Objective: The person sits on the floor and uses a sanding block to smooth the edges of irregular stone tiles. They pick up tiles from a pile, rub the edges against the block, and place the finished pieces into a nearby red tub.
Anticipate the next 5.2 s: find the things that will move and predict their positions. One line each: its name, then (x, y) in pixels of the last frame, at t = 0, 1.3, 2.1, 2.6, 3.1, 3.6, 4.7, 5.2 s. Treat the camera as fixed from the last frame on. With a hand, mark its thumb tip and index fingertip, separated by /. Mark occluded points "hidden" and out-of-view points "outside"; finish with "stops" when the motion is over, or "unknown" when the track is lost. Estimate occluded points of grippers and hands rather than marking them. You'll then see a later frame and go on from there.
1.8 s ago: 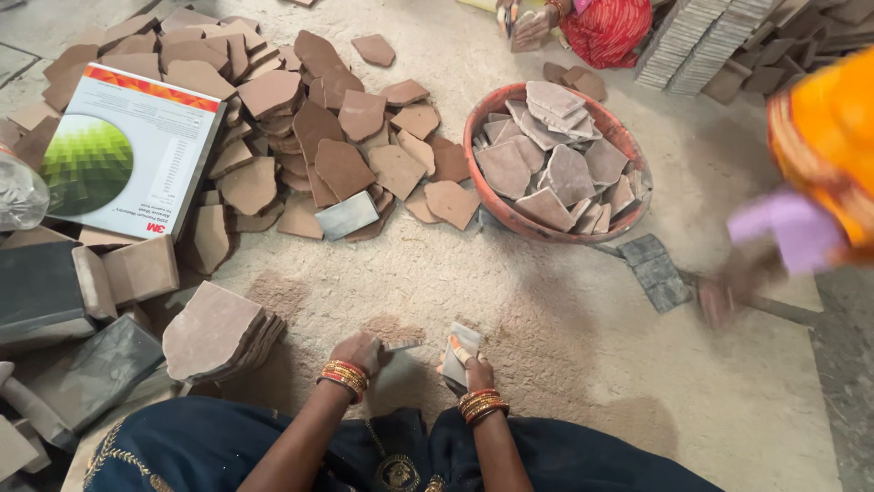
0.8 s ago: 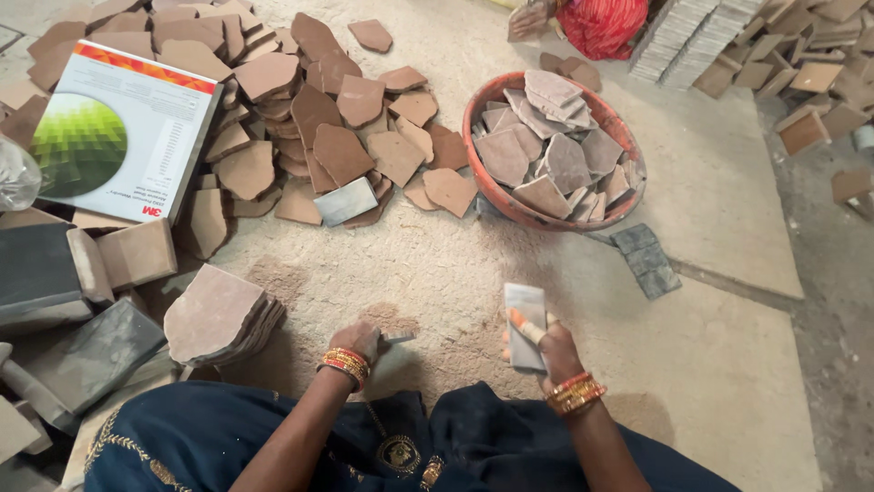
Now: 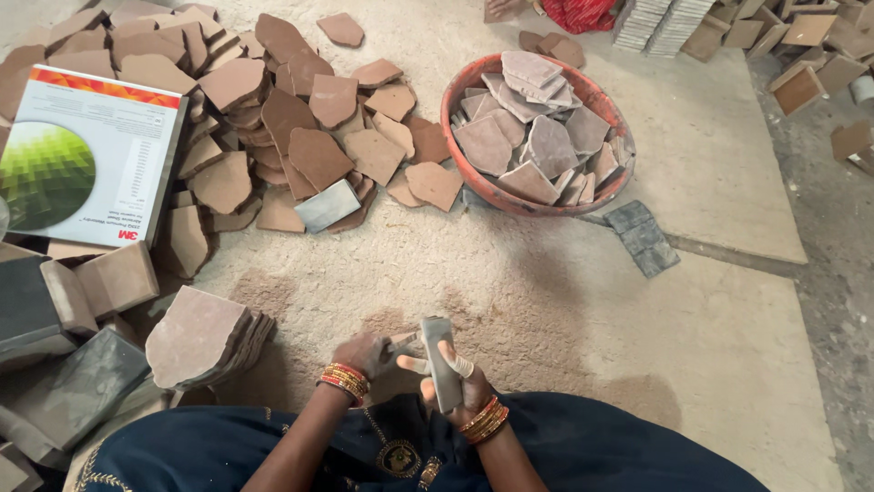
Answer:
grey sanding block: (441, 364) (461, 386) (465, 382) (462, 387) (456, 383) (465, 397) (450, 380) (453, 382)
irregular brown stone tile: (396, 347) (375, 381) stops
left hand: (391, 352)/(381, 353) (433, 398)/(441, 394) (443, 400)/(445, 403) stops
right hand: (451, 344)/(427, 342) (470, 370)/(438, 367) (478, 357)/(441, 347) (477, 364)/(435, 359) (468, 361)/(427, 359) (470, 373)/(437, 385) (462, 360)/(419, 362) (466, 359)/(421, 362)

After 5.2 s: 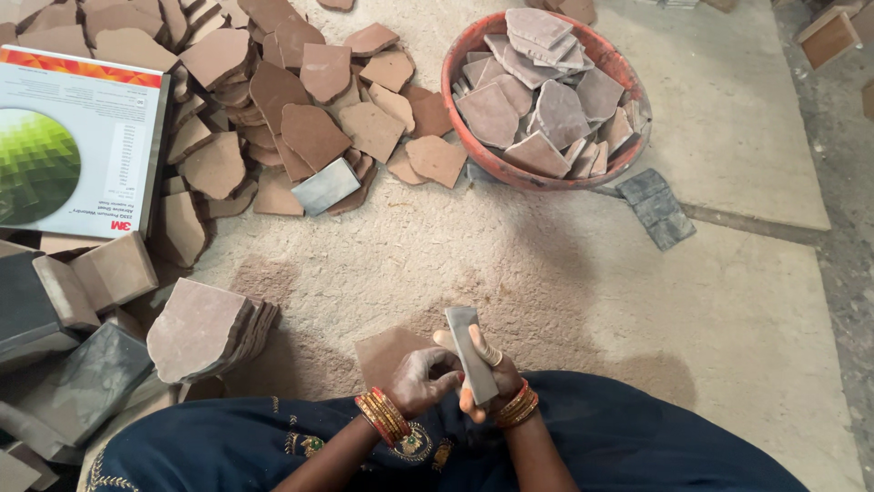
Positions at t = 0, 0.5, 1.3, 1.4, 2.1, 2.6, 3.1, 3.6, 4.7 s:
grey sanding block: (471, 355) (493, 380) (473, 336) (471, 339) (467, 336) (479, 324) (426, 328) (460, 311) (437, 317)
irregular brown stone tile: (391, 357) (391, 357) (403, 350) (401, 350) (400, 346) (398, 314) (403, 334) (411, 314) (416, 320)
left hand: (459, 377)/(458, 372) (456, 379)/(459, 381) (411, 346)/(397, 318) (401, 373)/(390, 325) (382, 388)/(388, 316) (404, 334)/(396, 317) (402, 348)/(410, 315) (410, 332)/(418, 299) (418, 330)/(425, 311)
right hand: (484, 333)/(438, 337) (501, 356)/(462, 400) (470, 323)/(447, 328) (466, 334)/(450, 328) (453, 330)/(444, 320) (471, 344)/(470, 316) (428, 342)/(414, 309) (458, 308)/(465, 279) (447, 329)/(452, 314)

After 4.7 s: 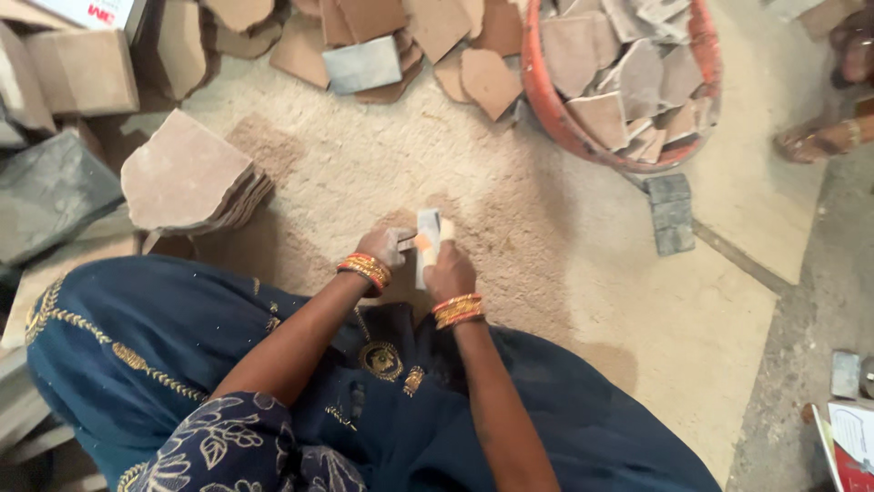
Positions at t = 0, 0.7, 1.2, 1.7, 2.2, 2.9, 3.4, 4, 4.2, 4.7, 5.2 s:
grey sanding block: (427, 247) (418, 269) (415, 250) (421, 249) (413, 250) (418, 281) (411, 249) (427, 274) (426, 265) (421, 285) (427, 258)
irregular brown stone tile: (407, 243) (379, 245) (391, 261) (393, 261) (389, 260) (391, 244) (390, 251) (390, 242) (395, 250) (400, 240) (397, 247)
left hand: (403, 253)/(415, 237) (386, 247)/(390, 234) (384, 269)/(400, 252) (380, 272)/(401, 248) (388, 268)/(397, 254) (379, 253)/(400, 235) (395, 259)/(400, 249) (379, 252)/(402, 234) (384, 265)/(403, 242) (387, 252)/(401, 240) (391, 256)/(406, 236)
right hand: (434, 262)/(443, 249) (413, 256)/(422, 248) (421, 258)/(435, 251) (423, 250)/(439, 245) (412, 247)/(431, 244) (410, 271)/(431, 271) (418, 258)/(430, 248) (420, 258)/(432, 255) (414, 247)/(434, 248) (420, 281)/(440, 279) (427, 254)/(445, 256)

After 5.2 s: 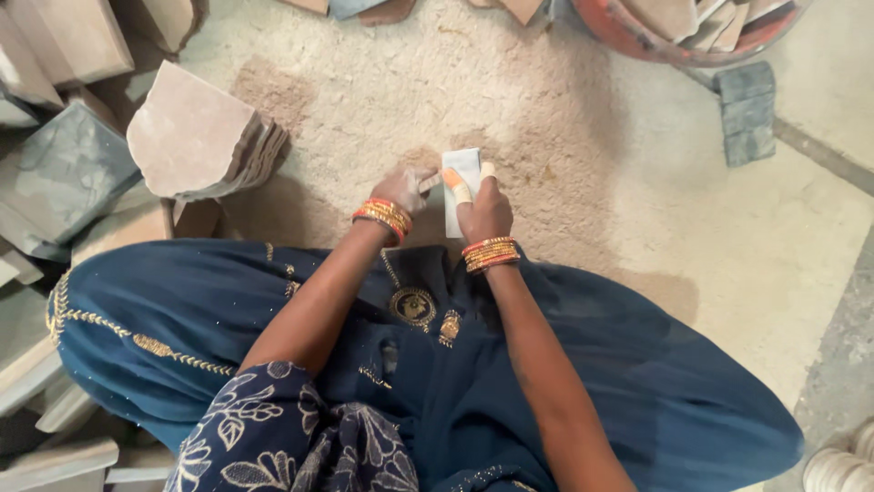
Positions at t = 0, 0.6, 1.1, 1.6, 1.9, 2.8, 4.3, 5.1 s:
grey sanding block: (462, 191) (462, 180) (464, 177) (470, 179) (456, 199) (454, 168) (444, 177) (461, 194)
irregular brown stone tile: (429, 182) (436, 193) (434, 188) (437, 181) (429, 180) (422, 184) (405, 177) (416, 178)
left hand: (423, 192)/(436, 169) (424, 203)/(440, 176) (422, 199)/(435, 181) (425, 195)/(439, 176) (427, 189)/(438, 168) (426, 189)/(433, 168) (416, 193)/(419, 160) (415, 185)/(422, 173)
right hand: (460, 187)/(480, 187) (465, 180)/(481, 172) (466, 169)/(485, 168) (473, 178)/(488, 174) (457, 190)/(481, 182) (457, 171)/(474, 160) (448, 165)/(475, 149) (454, 177)/(457, 173)

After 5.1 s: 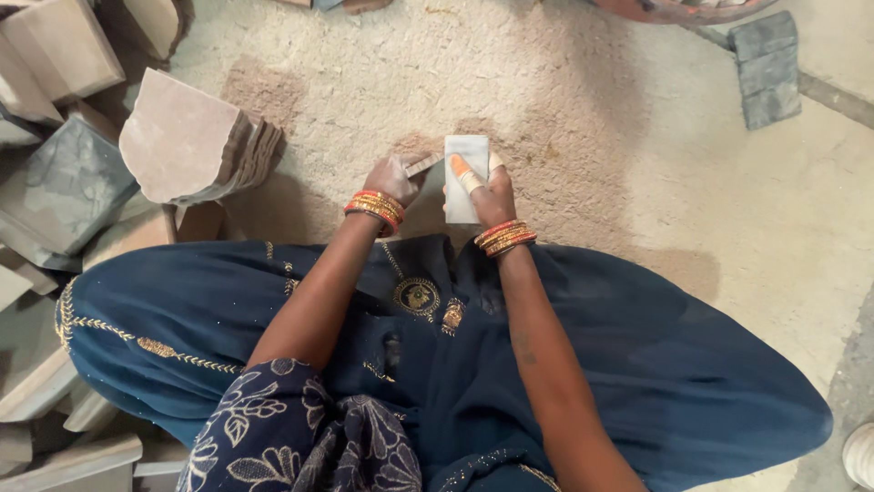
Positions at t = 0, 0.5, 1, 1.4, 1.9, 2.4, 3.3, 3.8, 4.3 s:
left hand: (421, 172)/(428, 160) (423, 185)/(439, 160) (431, 172)/(441, 161) (433, 169)/(444, 155) stops
right hand: (456, 161)/(460, 157) (462, 167)/(481, 164) (467, 193)/(478, 189) (473, 192)/(489, 190) (472, 193)/(483, 172) (458, 170)/(479, 162) (453, 163)/(473, 158) (455, 179)/(459, 167) (445, 178)/(479, 153)

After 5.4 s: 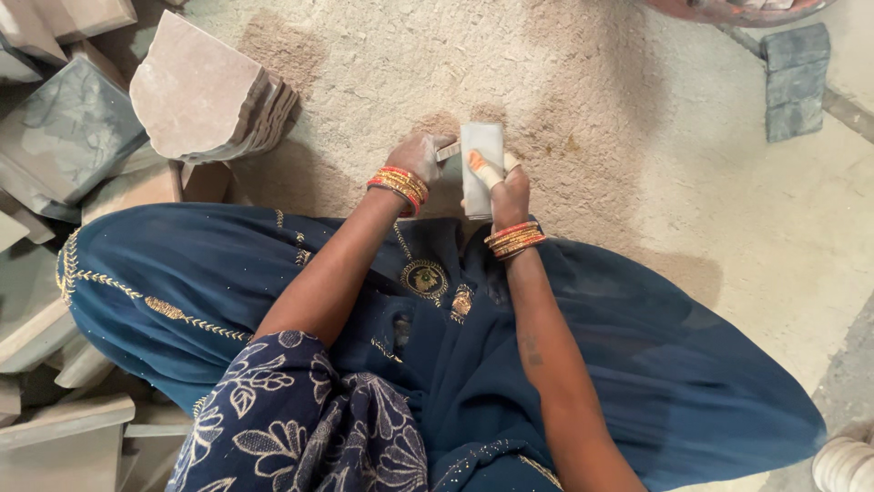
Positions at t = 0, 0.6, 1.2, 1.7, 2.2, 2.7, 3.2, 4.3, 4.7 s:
grey sanding block: (482, 169) (472, 143) (494, 168) (473, 158) (456, 154) (485, 149) (465, 163) (462, 154) (456, 148)
irregular brown stone tile: (447, 152) (443, 160) (443, 143) (431, 148) (422, 151) (437, 138) (431, 145) stops
left hand: (444, 158)/(459, 139) (446, 164)/(453, 149) (433, 159)/(439, 137) (401, 162)/(404, 156) (415, 164)/(409, 159) (431, 157)/(412, 155) (427, 156)/(414, 158) stops
right hand: (474, 155)/(474, 155) (457, 138)/(483, 139) (485, 153)/(490, 155) (466, 173)/(480, 147) (444, 162)/(444, 126) (475, 148)/(485, 130) (453, 146)/(470, 139) (453, 144)/(480, 143) (462, 169)/(476, 166)

